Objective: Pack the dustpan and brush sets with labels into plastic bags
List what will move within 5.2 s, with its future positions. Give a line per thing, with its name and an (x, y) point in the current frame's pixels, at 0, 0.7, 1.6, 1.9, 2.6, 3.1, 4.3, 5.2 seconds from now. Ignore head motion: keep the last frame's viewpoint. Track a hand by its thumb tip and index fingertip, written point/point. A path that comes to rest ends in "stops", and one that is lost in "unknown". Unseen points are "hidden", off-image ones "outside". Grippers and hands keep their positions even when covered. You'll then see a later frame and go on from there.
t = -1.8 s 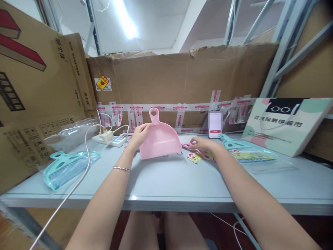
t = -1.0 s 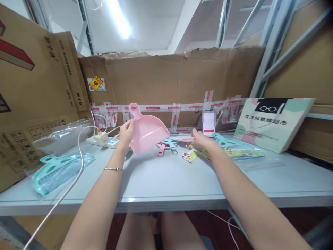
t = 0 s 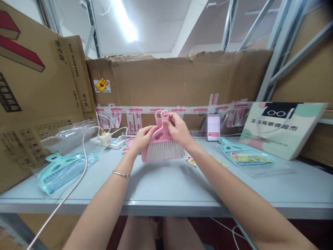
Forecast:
pink brush with white bristles: (164, 141) (162, 142) (161, 144) (161, 144) (157, 141) (156, 141) (158, 138) (160, 135)
green and yellow paper label: (216, 160) (216, 160) (216, 160) (216, 160) (216, 160) (210, 155) (160, 146) (166, 139)
left hand: (157, 127)/(160, 129) (161, 133)/(162, 131) (160, 134)/(162, 132) (160, 133)/(161, 134) (153, 130)/(154, 133) (152, 129)/(152, 130) (155, 130)/(152, 133) (161, 137)/(155, 129)
right hand: (163, 120)/(164, 119) (163, 126)/(171, 113) (163, 132)/(162, 135) (163, 130)/(162, 134) (201, 150)/(205, 149) (203, 149)/(206, 148) (161, 142)/(165, 142) (163, 134)/(165, 134)

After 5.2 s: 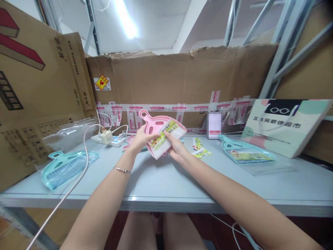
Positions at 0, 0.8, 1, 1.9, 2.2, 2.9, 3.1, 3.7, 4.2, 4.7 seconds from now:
pink dustpan: (162, 133) (163, 133) (163, 132) (183, 127) (178, 132) (174, 136) (176, 134) (172, 131) (173, 132) (171, 130)
pink brush with white bristles: (161, 133) (162, 133) (162, 131) (182, 126) (177, 131) (173, 135) (175, 133) (172, 131) stops
green and yellow paper label: (164, 135) (167, 133) (167, 132) (188, 127) (183, 131) (177, 136) (180, 134) (177, 134) (175, 135) (174, 133)
clear plastic bag: (69, 135) (78, 130) (76, 129) (141, 152) (146, 149) (158, 118) (157, 120) (162, 120) (163, 126) (164, 126)
left hand: (161, 135)/(156, 126) (79, 122)/(74, 123) (74, 124)/(69, 125) (137, 144)/(141, 138) (141, 142)/(143, 144) (156, 132)/(156, 135) (160, 136)/(163, 138) (147, 127)/(135, 116) (161, 131)/(163, 133) (166, 139)/(165, 133)
right hand: (164, 132)/(165, 131) (167, 132)/(168, 130) (167, 132)/(168, 129) (186, 127)/(185, 124) (181, 131)/(181, 127) (175, 135)/(176, 131) (176, 134)/(179, 130) stops

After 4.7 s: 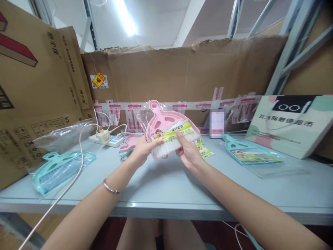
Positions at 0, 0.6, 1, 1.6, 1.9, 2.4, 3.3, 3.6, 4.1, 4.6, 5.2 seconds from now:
pink dustpan: (170, 130) (160, 134) (161, 135) (157, 130) (158, 133) (165, 130) (168, 133) (168, 133) (165, 132) stops
pink brush with white bristles: (169, 131) (160, 136) (161, 136) (156, 131) (157, 134) (164, 131) (167, 133) (167, 133) (164, 132) stops
green and yellow paper label: (172, 133) (160, 140) (162, 139) (159, 131) (160, 133) (165, 136) (168, 136) (169, 135) (166, 135) (167, 137) (166, 134)
clear plastic bag: (162, 125) (159, 128) (160, 131) (156, 126) (158, 131) (164, 129) (167, 132) (167, 132) (165, 131) stops
left hand: (165, 140)/(164, 133) (152, 145)/(154, 136) (154, 142)/(155, 138) (151, 136)/(153, 132) (153, 139)/(153, 136) (153, 141)/(153, 137) (159, 139)/(149, 122) (164, 148)/(169, 143) (149, 138)/(159, 139) (147, 137)/(156, 139) (154, 139)/(148, 129)
right hand: (175, 131)/(177, 130) (172, 136)/(172, 134) (173, 135)/(173, 135) (169, 136)/(172, 140) (167, 140)/(165, 137) (171, 138)/(173, 136) (170, 140)/(171, 138) (170, 140)/(173, 138) (168, 141)/(168, 136) stops

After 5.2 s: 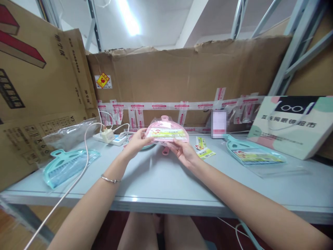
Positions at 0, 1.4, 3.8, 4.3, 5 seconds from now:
pink dustpan: (166, 131) (159, 127) (260, 149) (254, 150) (255, 150)
pink brush with white bristles: (166, 131) (159, 127) (259, 149) (253, 149) (254, 149)
green and yellow paper label: (168, 133) (160, 132) (272, 157) (264, 158) (266, 157)
clear plastic bag: (166, 130) (159, 127) (261, 150) (256, 151) (260, 154)
left hand: (157, 138)/(151, 129) (145, 128)/(143, 133) (147, 131)/(145, 131) (144, 129)/(143, 131) (133, 152)/(129, 148)
right hand: (171, 139)/(171, 134) (167, 150)/(171, 126) (271, 145)/(283, 150) (273, 139)/(291, 137) (179, 155)/(175, 147)

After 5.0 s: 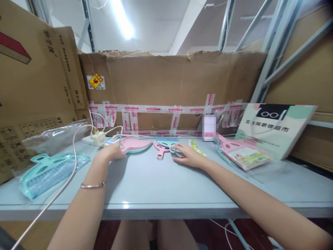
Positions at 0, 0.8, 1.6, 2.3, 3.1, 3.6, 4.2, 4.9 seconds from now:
pink dustpan: (135, 144) (136, 139) (122, 121) (146, 146) (153, 149) (154, 146) (155, 143) (157, 146)
pink brush with white bristles: (161, 149) (161, 149) (159, 137) (187, 141) (178, 160) (153, 148) (156, 144) (157, 149)
left hand: (128, 156)/(123, 152) (128, 133)/(124, 139) (97, 118)/(92, 115) (138, 109)/(144, 108) (151, 119)/(155, 120) (152, 119)/(157, 119) (156, 140)/(157, 137) (159, 134)/(156, 140)
right hand: (174, 159)/(170, 151) (168, 157)/(164, 152) (165, 128)/(163, 126) (190, 118)/(193, 117) (180, 130)/(184, 131) (151, 122)/(154, 122) (154, 125)/(159, 121) (157, 136)/(160, 140)

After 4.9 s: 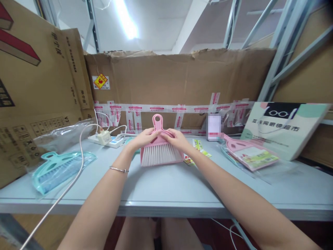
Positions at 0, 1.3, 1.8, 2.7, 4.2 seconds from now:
pink dustpan: (161, 144) (153, 135) (156, 135) (156, 136) (162, 135)
pink brush with white bristles: (161, 147) (152, 138) (155, 137) (155, 137) (160, 135)
green and yellow paper label: (199, 156) (199, 156) (199, 156) (162, 141) (162, 136)
left hand: (162, 132)/(159, 138) (151, 126)/(150, 130) (151, 127)/(151, 128) (155, 128)/(154, 130) (150, 125)/(148, 123)
right hand: (161, 135)/(164, 138) (162, 133)/(162, 135) (196, 150)/(197, 146) (165, 137)/(166, 136) (163, 134)/(164, 132)

